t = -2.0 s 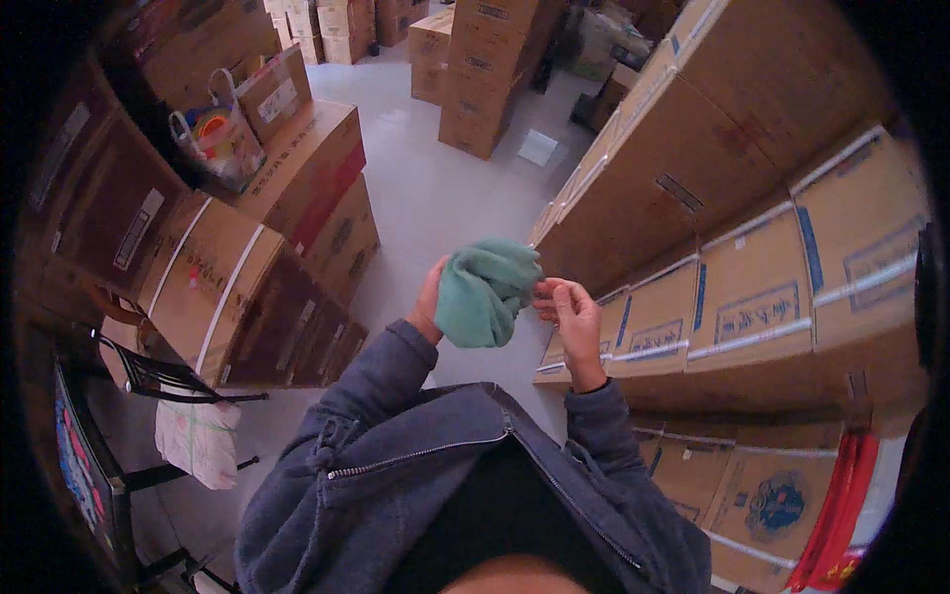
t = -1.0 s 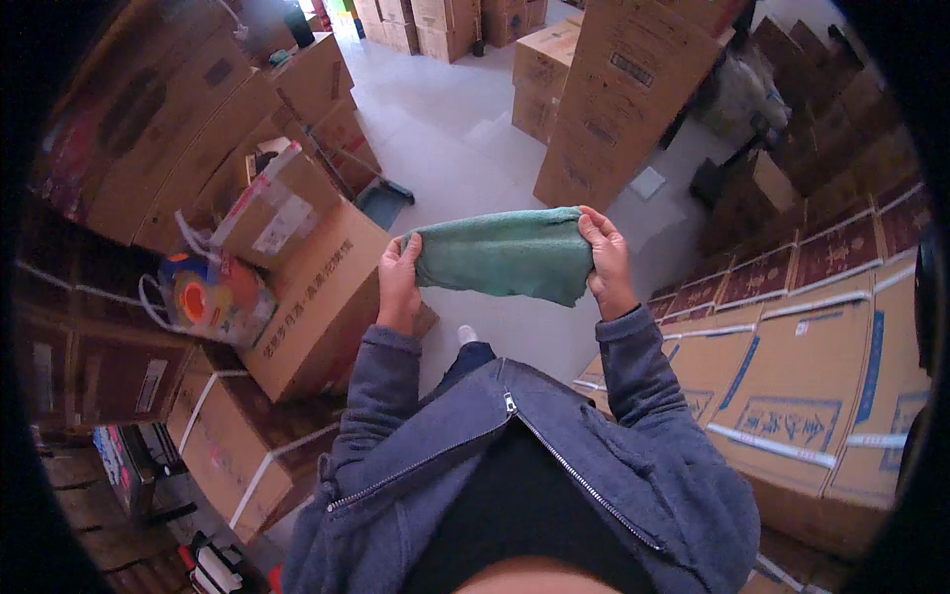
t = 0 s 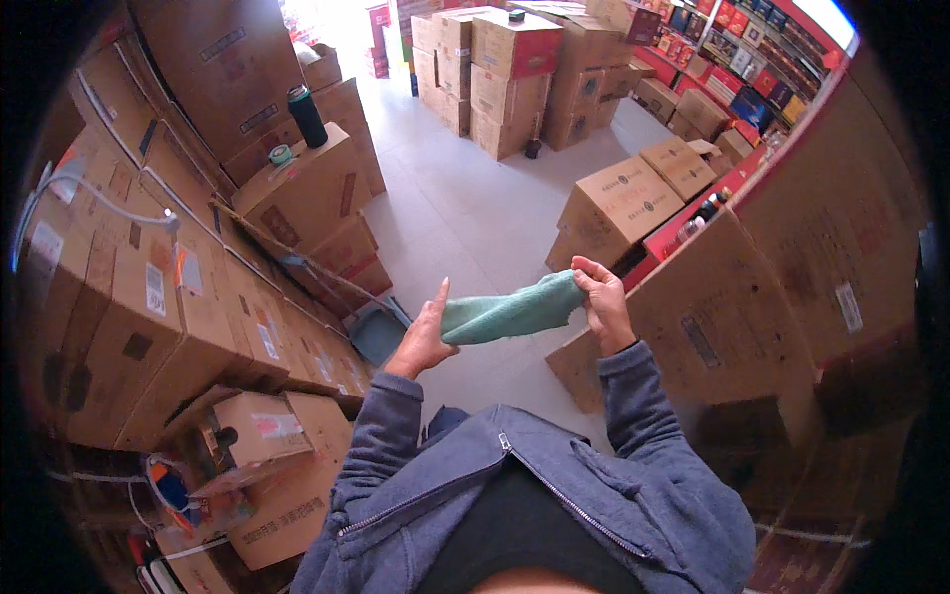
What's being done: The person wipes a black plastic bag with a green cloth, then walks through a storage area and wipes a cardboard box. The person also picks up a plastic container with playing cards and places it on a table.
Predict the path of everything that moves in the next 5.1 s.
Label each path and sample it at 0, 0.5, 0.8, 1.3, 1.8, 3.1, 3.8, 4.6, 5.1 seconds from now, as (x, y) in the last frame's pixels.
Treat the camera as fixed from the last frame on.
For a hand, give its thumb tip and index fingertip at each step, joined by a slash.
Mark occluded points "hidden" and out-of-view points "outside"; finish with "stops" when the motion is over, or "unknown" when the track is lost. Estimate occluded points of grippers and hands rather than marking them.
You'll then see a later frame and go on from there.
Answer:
green cloth: (514, 312) (496, 231) (498, 172) (464, 127) (431, 93) (383, 58) (378, 42) (342, 47) (348, 37)
left hand: (456, 345)/(442, 279) (433, 188)/(431, 175) (442, 125)/(447, 115) (433, 65)/(436, 61) (414, 40)/(415, 35) (374, 13)/(372, 13) (355, 8)/(355, 8) (329, 17)/(327, 18) (324, 14)/(324, 15)
right hand: (575, 273)/(573, 260) (547, 166)/(546, 159) (531, 124)/(536, 119) (481, 78)/(492, 67) (452, 58)/(460, 43) (402, 28)/(404, 22) (385, 15)/(386, 13) (353, 17)/(353, 17) (349, 12)/(349, 12)

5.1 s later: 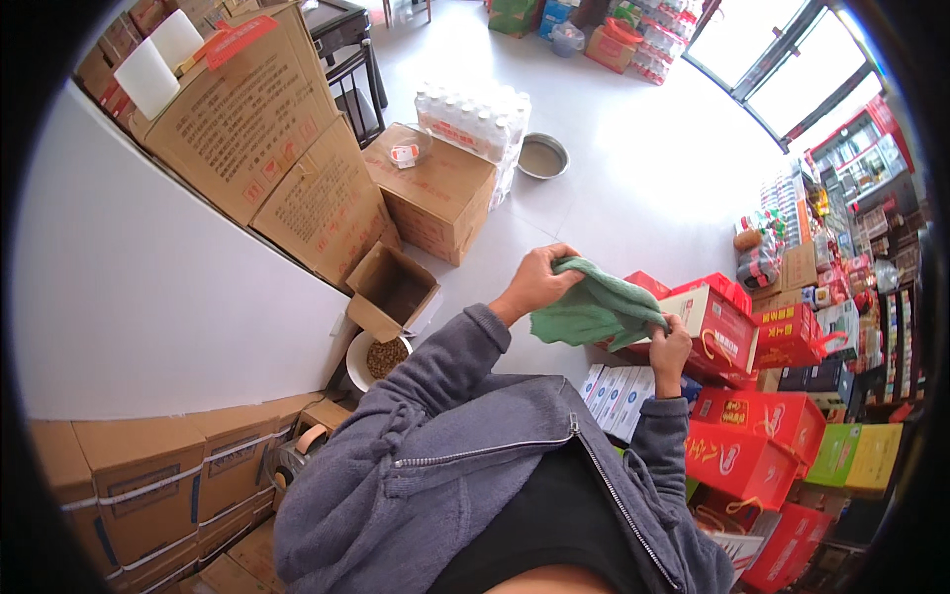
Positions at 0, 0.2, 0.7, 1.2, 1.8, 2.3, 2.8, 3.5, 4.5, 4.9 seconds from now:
green cloth: (597, 307) (625, 272) (528, 212) (484, 210) (461, 196) (465, 217) stops
clear plastic container with playing cards: (405, 151) (405, 151) (405, 151) (405, 151) (405, 151) (407, 155) (405, 142) (430, 122) (403, 183) (418, 194)
left hand: (579, 272)/(578, 265) (592, 246)/(589, 241) (488, 172)/(483, 179) (454, 201)/(448, 199) (439, 191)/(429, 194) (409, 184)/(412, 192) (406, 176)/(411, 176) (426, 156)/(425, 165) (411, 233)/(418, 234) (431, 242)/(434, 247)
right hand: (655, 321)/(657, 317) (654, 274)/(648, 266) (580, 177)/(576, 178) (527, 152)/(517, 146) (475, 163)/(475, 155) (473, 172)/(471, 171) (463, 159)/(460, 158) (461, 143)/(465, 141) (453, 180)/(464, 165) (449, 206)/(454, 179)

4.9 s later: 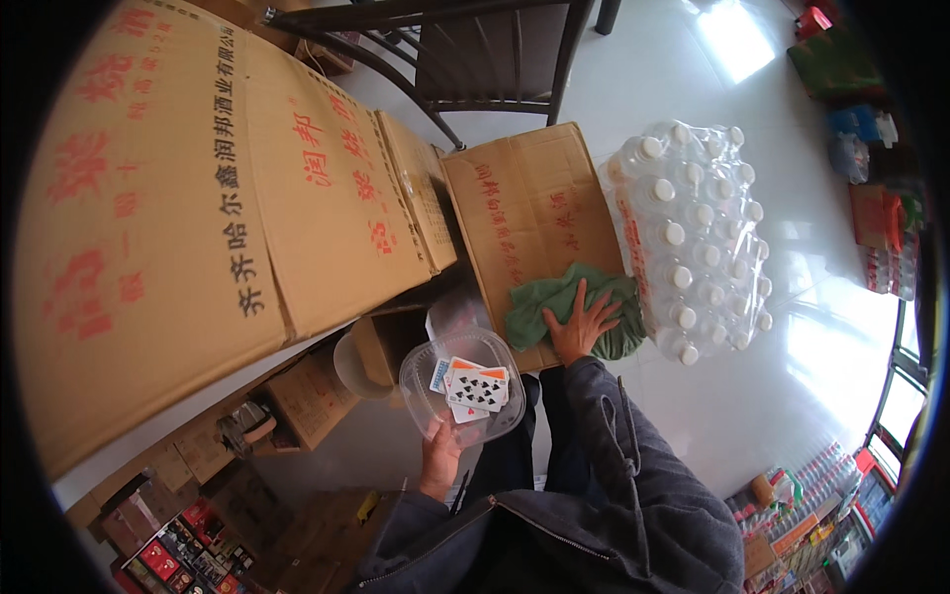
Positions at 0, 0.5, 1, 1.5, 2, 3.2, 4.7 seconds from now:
green cloth: (573, 309) (537, 172) (520, 231) (573, 320) (542, 178) (735, 405) hidden
clear plastic container with playing cards: (463, 386) (448, 383) (457, 384) (461, 389) (452, 393) (616, 499) hidden
left hand: (443, 424)/(456, 406) (434, 426)/(446, 414) (439, 425)/(449, 409) (440, 425)/(451, 408) (441, 430)/(450, 417) (529, 489)/(560, 459) unknown
right hand: (548, 310)/(587, 280) (482, 169)/(500, 134) (478, 279)/(475, 244) (563, 352)/(569, 320) (498, 185)/(514, 151) (781, 468)/(782, 452) unknown

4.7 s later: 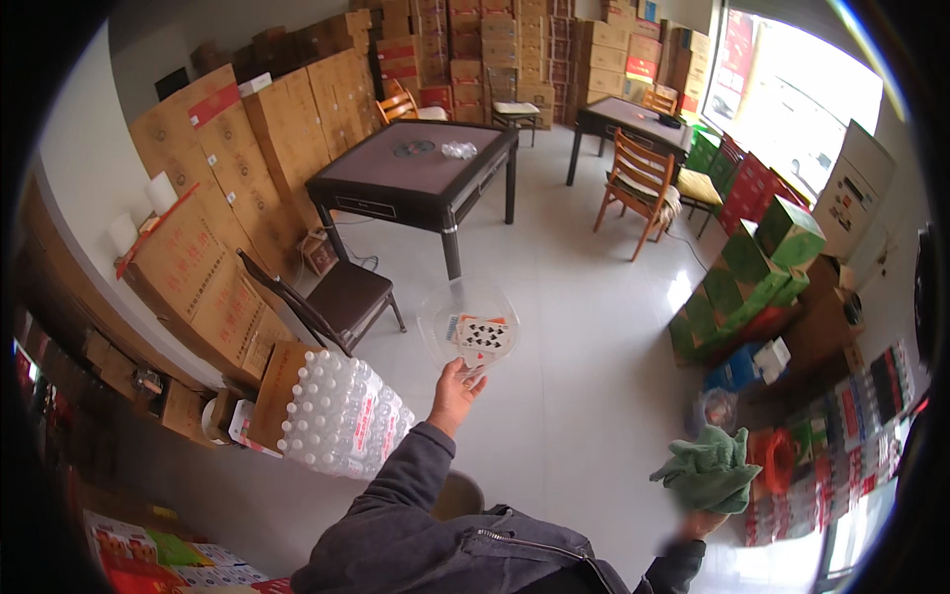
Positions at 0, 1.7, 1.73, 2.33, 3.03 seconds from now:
green cloth: (710, 471) (656, 147) (653, 144) (591, 103) (543, 80)
clear plastic container with playing cards: (469, 325) (488, 167) (489, 166) (484, 120) (484, 98)
left hand: (457, 360)/(466, 358) (497, 172)/(492, 181) (497, 170)/(492, 178) (492, 124)/(488, 130) (489, 101)/(489, 105)
right hand: (732, 485)/(728, 461) (674, 143)/(663, 137) (669, 139)/(658, 133) (606, 95)/(597, 91) (551, 73)/(544, 71)

